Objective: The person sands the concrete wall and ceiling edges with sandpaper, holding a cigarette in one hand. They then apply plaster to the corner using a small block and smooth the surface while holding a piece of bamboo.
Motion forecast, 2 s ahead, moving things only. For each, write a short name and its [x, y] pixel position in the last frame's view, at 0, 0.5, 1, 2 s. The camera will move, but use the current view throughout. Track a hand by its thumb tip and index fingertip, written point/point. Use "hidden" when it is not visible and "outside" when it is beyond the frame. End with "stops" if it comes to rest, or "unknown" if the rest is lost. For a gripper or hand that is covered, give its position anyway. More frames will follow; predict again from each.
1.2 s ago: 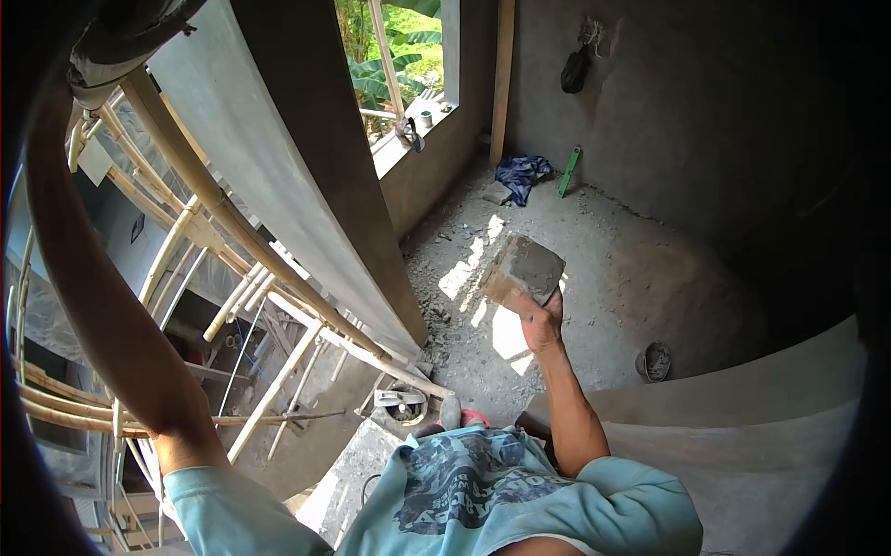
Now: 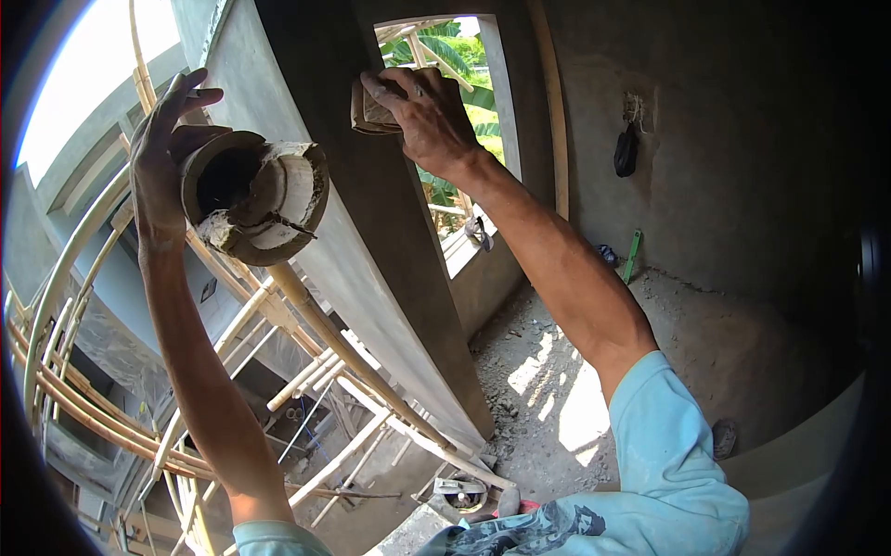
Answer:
folded brown sandpaper: [379, 106] [372, 115] [374, 130] [464, 173]
right hand: [409, 119]/[370, 79] [397, 127]/[363, 96] [399, 140]/[369, 109] [481, 195]/[460, 160]

